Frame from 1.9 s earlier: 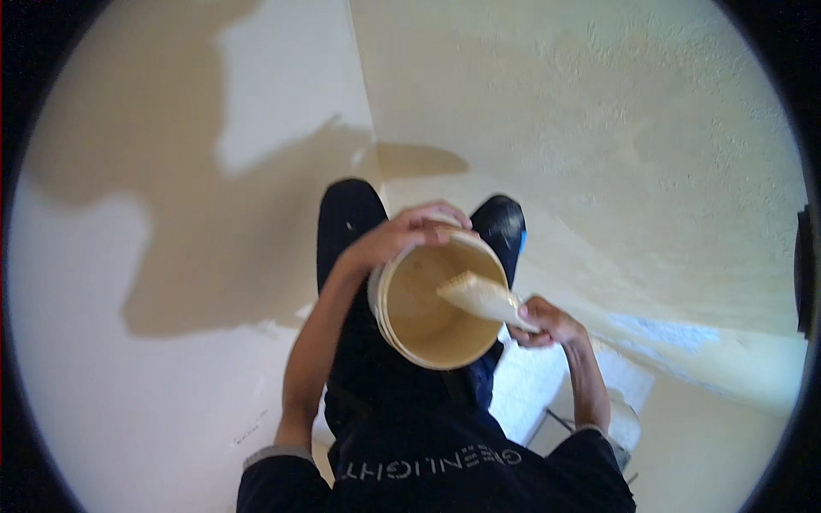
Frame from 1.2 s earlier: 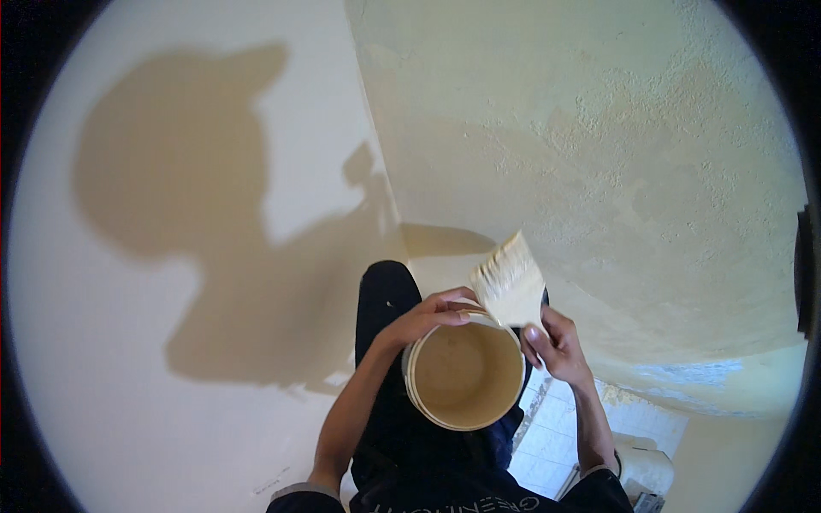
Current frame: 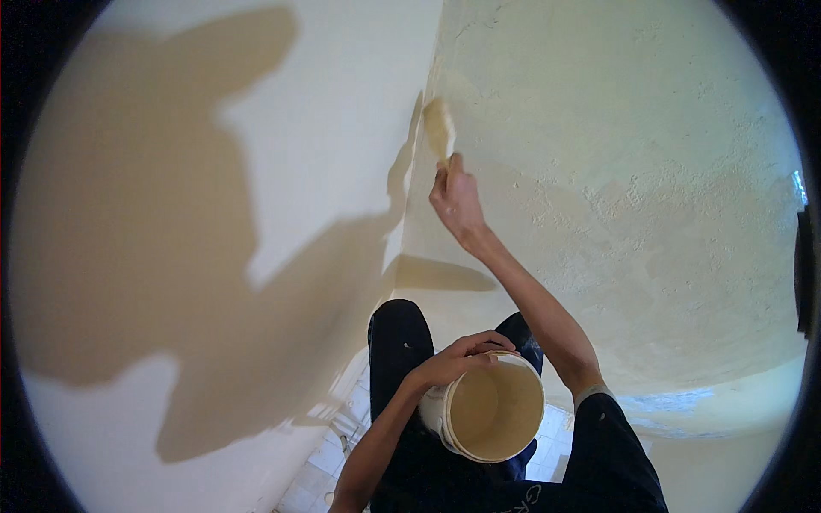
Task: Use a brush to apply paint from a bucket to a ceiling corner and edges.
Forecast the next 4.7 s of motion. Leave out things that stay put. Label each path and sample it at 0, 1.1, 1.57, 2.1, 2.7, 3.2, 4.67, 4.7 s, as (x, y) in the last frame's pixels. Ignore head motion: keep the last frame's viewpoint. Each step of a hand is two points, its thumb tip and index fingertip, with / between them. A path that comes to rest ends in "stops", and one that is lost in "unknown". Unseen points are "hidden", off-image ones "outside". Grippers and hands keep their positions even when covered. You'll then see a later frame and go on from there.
white paint bucket: (485, 405) (481, 403) (482, 404) (482, 405) (498, 421) (475, 411) (473, 391) (476, 388)
wide paintbrush: (441, 136) (443, 135) (435, 123) (437, 134) (424, 169) (431, 165) (418, 249) (420, 248)
left hand: (499, 361)/(512, 348) (495, 358)/(510, 346) (497, 358)/(510, 348) (494, 361)/(511, 345) (502, 386)/(531, 368) (453, 382)/(492, 351) (430, 371)/(457, 339) (432, 368)/(458, 335)
right hand: (437, 163)/(447, 168) (432, 168)/(441, 172) (426, 159)/(436, 168) (434, 171)/(444, 173) (424, 202)/(434, 192) (433, 207)/(444, 197) (417, 265)/(422, 261) (423, 268)/(428, 263)

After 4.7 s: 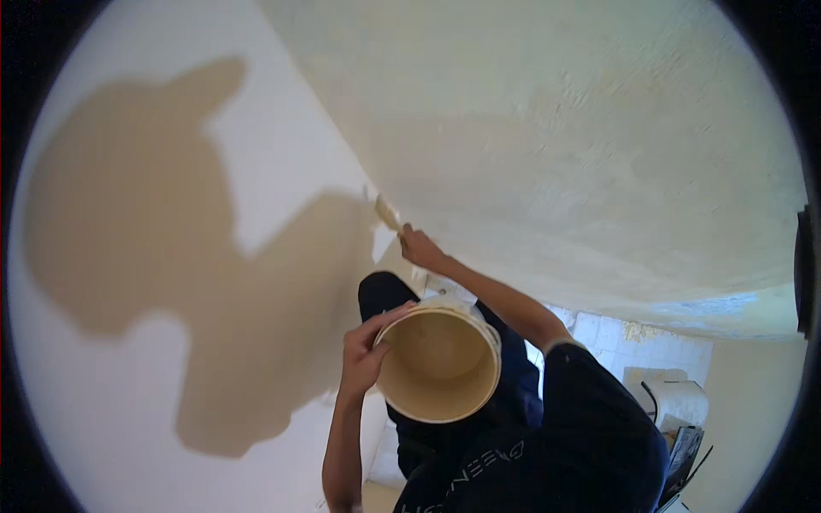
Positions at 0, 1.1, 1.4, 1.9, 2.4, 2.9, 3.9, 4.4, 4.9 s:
white paint bucket: (437, 360) (492, 318) (491, 329) (499, 330) (503, 313) (459, 281) (451, 286) (466, 297) (472, 296)
wide paintbrush: (390, 217) (674, 180) (673, 199) (665, 175) (766, 126) (609, 210) (632, 197) (695, 139) (683, 153)
left hand: (390, 348)/(408, 311) (422, 274)/(461, 210) (427, 292)/(463, 240) (428, 296)/(466, 236) (432, 289)/(459, 224) (395, 273)/(405, 218) (390, 283)/(398, 232) (399, 282)/(418, 232) (403, 284)/(421, 233)
right hand: (398, 235)/(403, 228) (651, 231)/(673, 200) (667, 235)/(666, 211) (648, 222)/(666, 192) (753, 177)/(765, 147) (606, 233)/(609, 213) (627, 223)/(634, 200) (700, 173)/(697, 153) (669, 199)/(683, 172)

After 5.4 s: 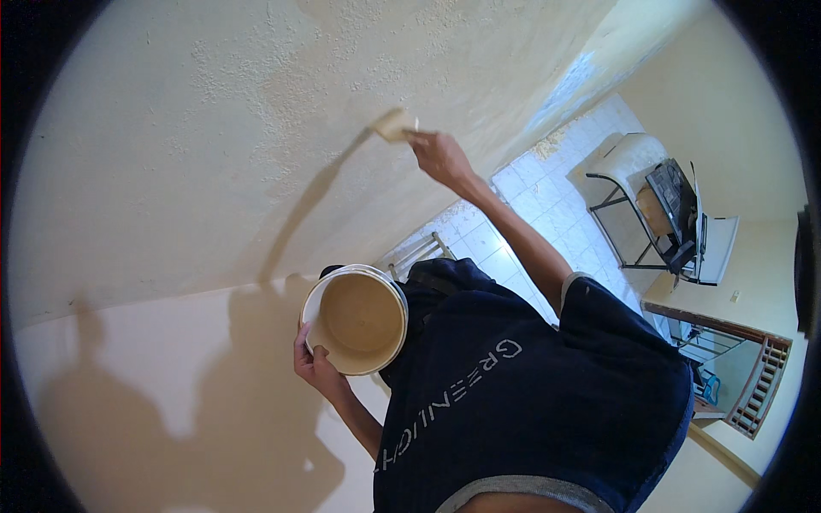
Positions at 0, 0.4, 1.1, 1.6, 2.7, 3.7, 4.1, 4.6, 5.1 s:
wide paintbrush: (398, 128) (369, 67) (368, 112) (360, 129) (391, 161) (363, 320) (366, 316) (367, 313) (354, 313)
right hand: (417, 149)/(407, 138) (398, 107)/(386, 79) (391, 138)/(383, 121) (371, 153)/(379, 166) (411, 187)/(409, 192) (385, 314)/(380, 314) (392, 315)/(391, 314) (395, 310)/(388, 310) (385, 300)/(371, 286)

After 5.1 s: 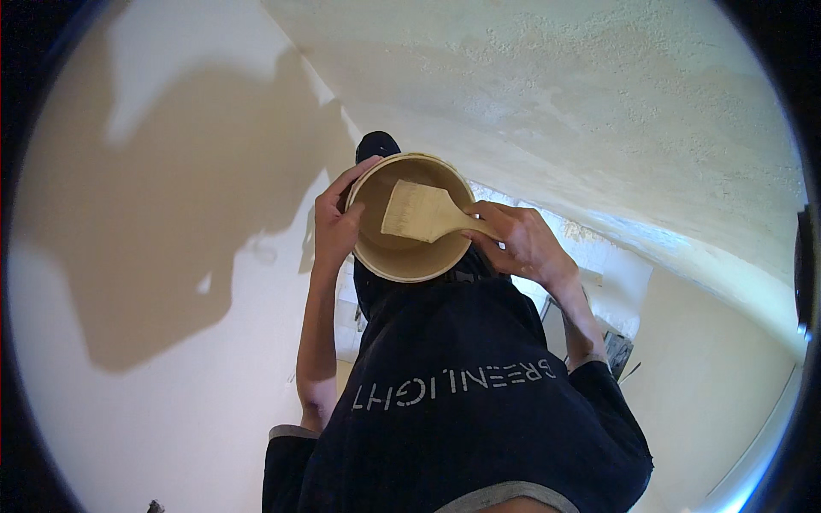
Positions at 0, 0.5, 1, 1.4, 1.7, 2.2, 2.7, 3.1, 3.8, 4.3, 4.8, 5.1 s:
white paint bucket: (410, 218) (405, 216) (402, 217) (403, 216) (404, 218) (396, 212) (387, 212) (393, 212) (384, 212) stops
wide paintbrush: (431, 214) (447, 222) (437, 217) (440, 222) (436, 225) (456, 162) (546, 67) (519, 76) (511, 79) (480, 98) (470, 103) (493, 64)
left hand: (360, 210)/(376, 162) (355, 206)/(369, 160) (350, 209)/(361, 161) (352, 206)/(364, 159) (352, 207)/(363, 158) (345, 209)/(354, 162) (338, 216)/(343, 168) (346, 212)/(353, 165) (337, 215)/(341, 168) stops
right hand: (470, 235)/(469, 212) (482, 235)/(480, 255) (473, 226)/(477, 248) (474, 232)/(475, 253) (473, 236)/(477, 260) (487, 191)/(473, 212) (543, 97)/(514, 107) (518, 95)/(496, 116) (510, 108)/(490, 131) (482, 115)/(466, 141) (468, 118)/(456, 144) (486, 91)/(467, 114)

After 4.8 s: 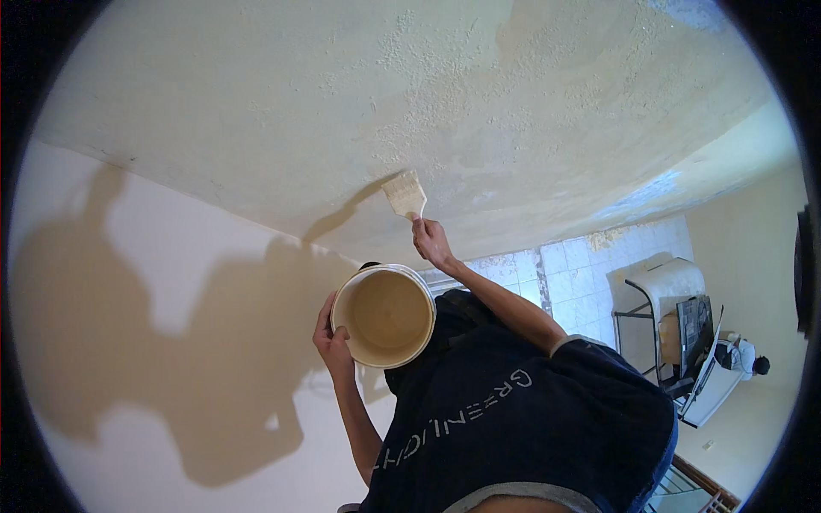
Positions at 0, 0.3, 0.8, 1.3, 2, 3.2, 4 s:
wide paintbrush: (407, 198) (401, 156) (377, 120) (417, 204) (410, 204) (337, 161) (372, 149)
right hand: (411, 210)/(416, 235) (407, 181)/(409, 207) (390, 145)/(398, 180) (421, 208)/(429, 228) (414, 207)/(421, 225) (353, 186)/(358, 217) (381, 178)/(390, 207)

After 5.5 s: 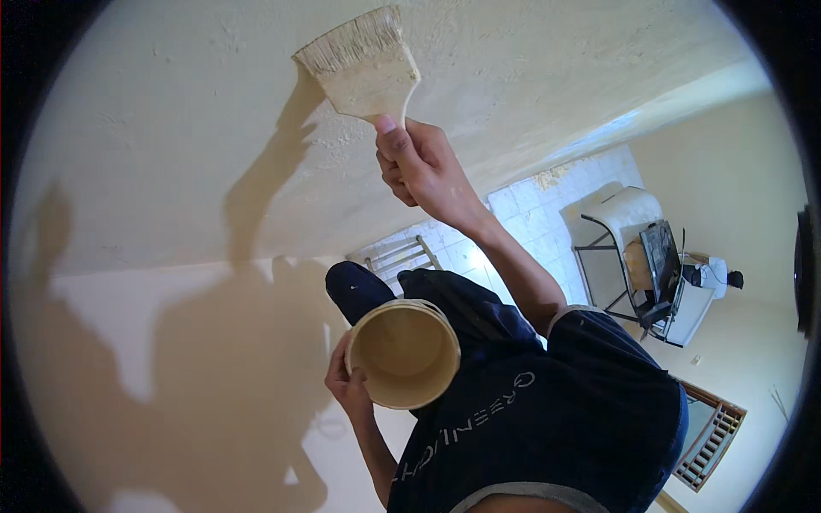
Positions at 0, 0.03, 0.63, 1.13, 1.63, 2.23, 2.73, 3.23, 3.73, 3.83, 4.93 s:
white paint bucket: (403, 354) (408, 353) (423, 355) (414, 355) (414, 377) (409, 375) (407, 375) (406, 374) (410, 375) (408, 376) (398, 389)
wide paintbrush: (368, 80) (371, 84) (397, 177) (405, 203) (387, 186) (295, 143) (345, 223) (333, 206) (432, 339) (429, 364) (400, 366)
left hand: (357, 370)/(341, 336) (365, 368)/(349, 335) (393, 368)/(380, 339) (382, 373)/(367, 341) (386, 394)/(370, 367) (381, 391)/(363, 361) (378, 391)/(361, 361) (378, 389)/(359, 362) (381, 380)/(366, 360) (379, 378)/(366, 361) (368, 386)/(358, 372)
right hand: (387, 119)/(404, 162) (389, 126)/(406, 165) (407, 192)/(413, 214) (415, 214)/(414, 235) (395, 198)/(395, 220) (305, 164)/(309, 190) (342, 218)/(351, 236) (365, 222)/(363, 246) (468, 343)/(464, 328) (463, 363)/(455, 343) (428, 364)/(426, 363)

